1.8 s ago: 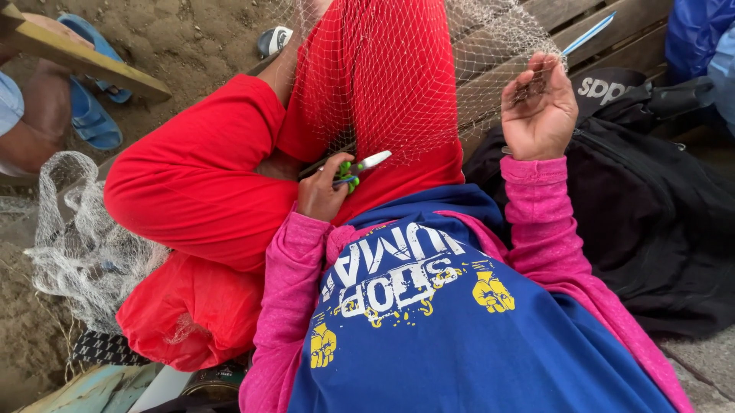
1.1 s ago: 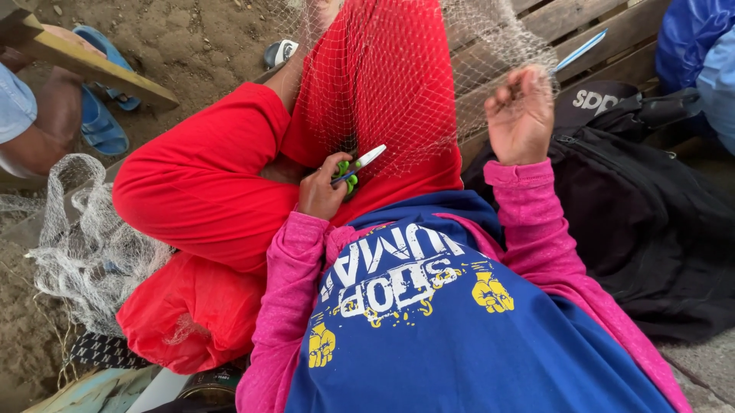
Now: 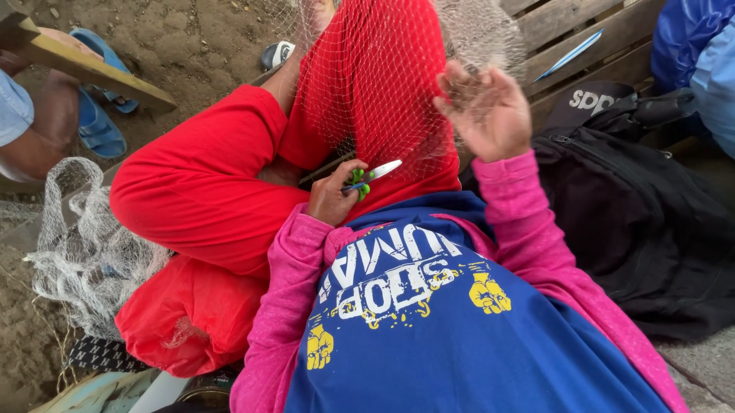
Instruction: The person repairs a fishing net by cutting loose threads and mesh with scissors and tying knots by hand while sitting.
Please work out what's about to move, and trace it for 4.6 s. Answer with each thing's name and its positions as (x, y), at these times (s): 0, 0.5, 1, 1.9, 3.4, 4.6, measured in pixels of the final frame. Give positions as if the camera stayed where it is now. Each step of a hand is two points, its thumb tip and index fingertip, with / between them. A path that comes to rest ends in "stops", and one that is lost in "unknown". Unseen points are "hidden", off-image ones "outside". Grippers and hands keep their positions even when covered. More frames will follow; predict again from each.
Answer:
green-handled scissors: (369, 177) (368, 176) (370, 175) (362, 178) (328, 147) (335, 141)
fine mesh fishing net: (425, 69) (424, 65) (404, 66) (424, 65) (389, 55) (392, 53)
blue netting needle: (354, 187) (353, 186) (355, 185) (349, 189) (334, 177) (344, 176)
left hand: (355, 188)/(364, 167) (355, 186)/(363, 165) (354, 187)/(365, 164) (355, 190)/(360, 167) (323, 150)/(312, 128) (324, 151)/(321, 129)
right hand: (494, 69)/(491, 87) (450, 90)/(463, 90) (471, 72)/(426, 86) (470, 80)/(458, 82) (423, 98)/(411, 113) (419, 96)/(405, 113)

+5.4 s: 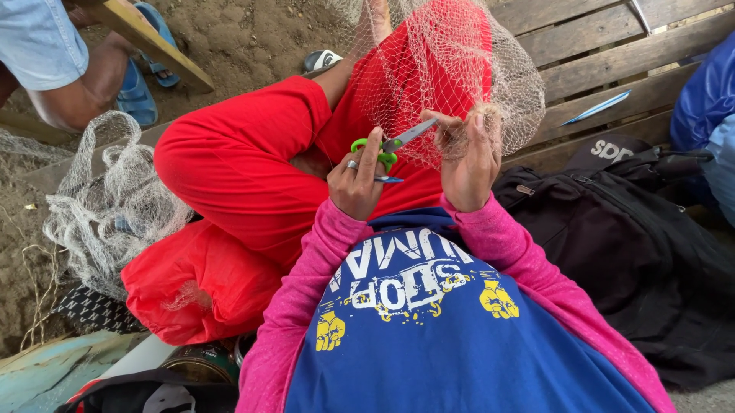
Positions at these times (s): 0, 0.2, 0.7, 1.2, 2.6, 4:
green-handled scissors: (389, 146) (378, 142) (430, 155) (424, 197) (411, 189) (394, 167)
fine mesh fishing net: (457, 80) (461, 77) (501, 72) (485, 88) (477, 90) (479, 88)
blue netting needle: (388, 179) (370, 172) (410, 170) (405, 203) (389, 196) (370, 177)
left hand: (376, 153)/(379, 133) (382, 151)/(367, 122) (414, 162)/(425, 135) (406, 205)/(425, 182) (395, 200)/(412, 180) (393, 187)/(399, 160)
right hand: (481, 119)/(464, 132) (503, 110)/(488, 116) (591, 83)/(578, 87) (524, 105)/(539, 94) (521, 94)/(509, 97) (541, 102)/(513, 89)

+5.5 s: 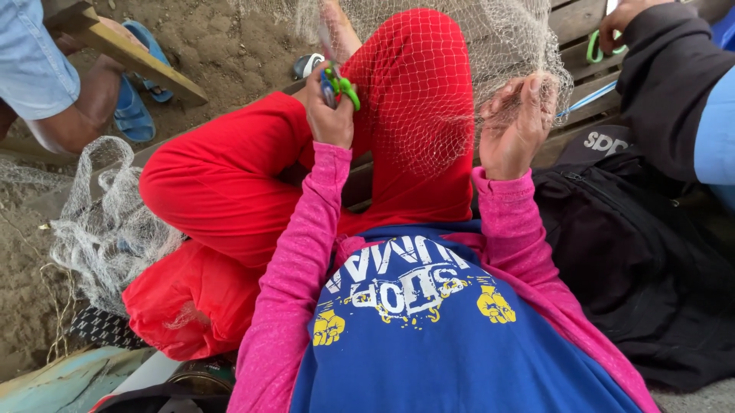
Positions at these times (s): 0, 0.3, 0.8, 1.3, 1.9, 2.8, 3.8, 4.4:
green-handled scissors: (335, 76) (248, 76) (58, 188) (126, 200) (111, 175) (70, 170) outside (19, 162)
fine mesh fishing net: (448, 75) (427, 78) (354, 89) (344, 88) (298, 100) (286, 73) (248, 77) (238, 78)
blue netting needle: (327, 88) (224, 91) (68, 223) (126, 222) (113, 197) (72, 187) outside (19, 176)
left hand: (351, 88)/(329, 65) (263, 75)/(239, 61) (96, 181)/(51, 178) (148, 196)/(125, 193) (143, 171)/(109, 173) (87, 173)/(69, 173) (26, 151)/(10, 150) (51, 165)/(22, 174)
right hand: (527, 82)/(524, 88) (527, 79)/(527, 84) (614, 115)/(606, 100) (569, 110)/(564, 107) (474, 122)/(472, 114) (439, 68)/(436, 74) (372, 80)/(370, 81) (332, 95)/(329, 98)

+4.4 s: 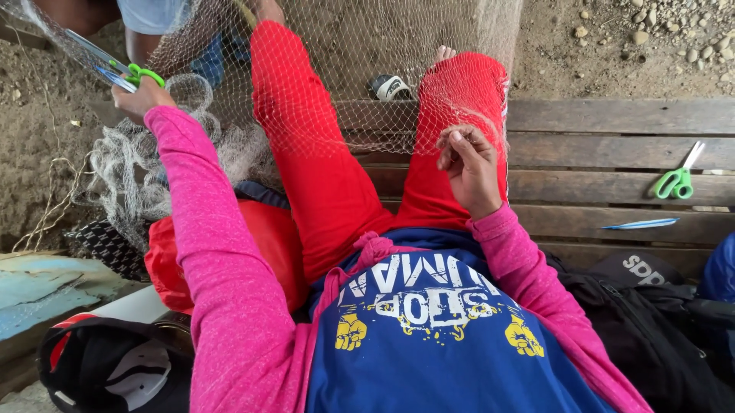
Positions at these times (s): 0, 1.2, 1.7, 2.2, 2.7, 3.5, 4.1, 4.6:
green-handled scissors: (122, 68) (227, 114) (219, 103) (271, 85) (304, 115) (216, 160) (228, 152) (253, 145)
fine mesh fishing net: (362, 80) (383, 109) (381, 114) (404, 110) (462, 106) (400, 101) (399, 122) (400, 120)
blue netting needle: (116, 79) (223, 121) (214, 108) (262, 94) (293, 134) (212, 166) (222, 154) (249, 148)
left hand: (149, 81)/(119, 79) (238, 128)/(227, 116) (229, 113)/(216, 102) (276, 100)/(271, 85) (312, 125)/(318, 121) (249, 154)/(231, 148) (257, 144)/(238, 142) (285, 144)/(263, 137)
right hand: (453, 134)/(451, 136) (482, 161)/(482, 166) (514, 154)/(513, 158) (504, 152)/(501, 152) (476, 162)/(476, 162) (545, 112)/(534, 106) (514, 157)/(514, 155) (525, 153)/(524, 152)

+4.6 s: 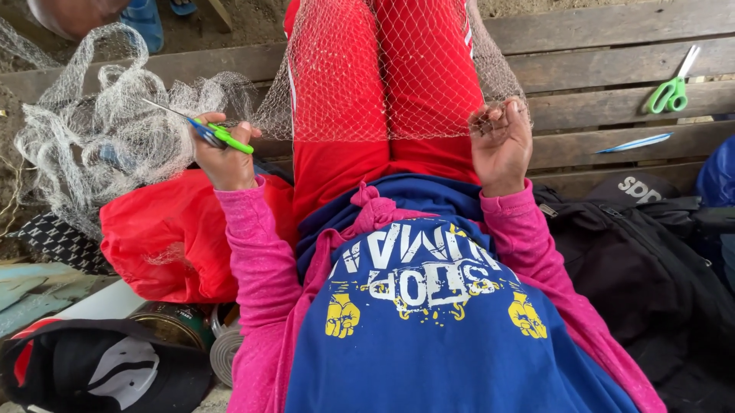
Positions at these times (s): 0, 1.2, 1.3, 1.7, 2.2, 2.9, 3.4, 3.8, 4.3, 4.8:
green-handled scissors: (209, 127) (197, 100) (198, 100) (189, 111) (264, 63) (358, 159) (365, 128) (389, 114) (385, 117) (382, 120)
fine mesh fishing net: (373, 80) (383, 81) (387, 80) (386, 80) (414, 72) (414, 61) (410, 60) (406, 59) stops
blue netting needle: (204, 132) (194, 105) (196, 105) (184, 114) (257, 74) (344, 165) (355, 150) (384, 136) (380, 138) (377, 142)
left hand: (246, 122)/(220, 117) (235, 95)/(213, 94) (236, 98)/(214, 94) (221, 106)/(200, 101) (289, 86)/(265, 54) (350, 180)/(340, 152) (345, 129)/(344, 99) (355, 98)/(377, 74) (352, 95)/(373, 73) (349, 99)/(365, 82)
right hand: (512, 104)/(510, 103) (488, 99)/(485, 93) (487, 102)/(483, 92) (471, 118)/(486, 83) (449, 122)/(474, 76) (481, 109)/(499, 84) (463, 104)/(462, 98) (451, 114)/(447, 106) (440, 122)/(439, 117) (442, 125)/(438, 119)

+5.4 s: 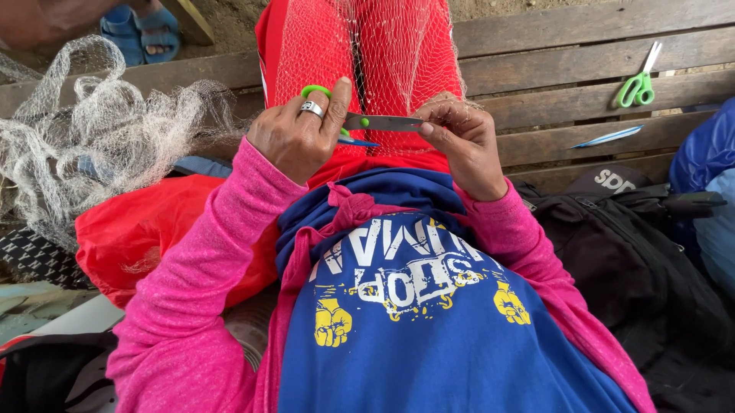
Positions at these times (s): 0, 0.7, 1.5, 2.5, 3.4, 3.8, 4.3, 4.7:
green-handled scissors: (362, 122) (359, 123) (356, 120) (367, 131) (369, 134) (370, 134) stops
blue netting needle: (357, 142) (356, 145) (352, 142) (363, 151) (366, 155) stops
left hand: (329, 106)/(341, 83) (327, 104)/(339, 85) (324, 106)/(334, 91) (342, 146)/(346, 106) (344, 143)/(345, 113) (343, 139)/(342, 115) (346, 146)/(346, 119) (346, 158)/(352, 123)
right hand: (416, 125)/(415, 117) (412, 121)/(418, 115) (408, 123)/(414, 116) (426, 116)/(417, 107) (419, 110)/(417, 112) stops

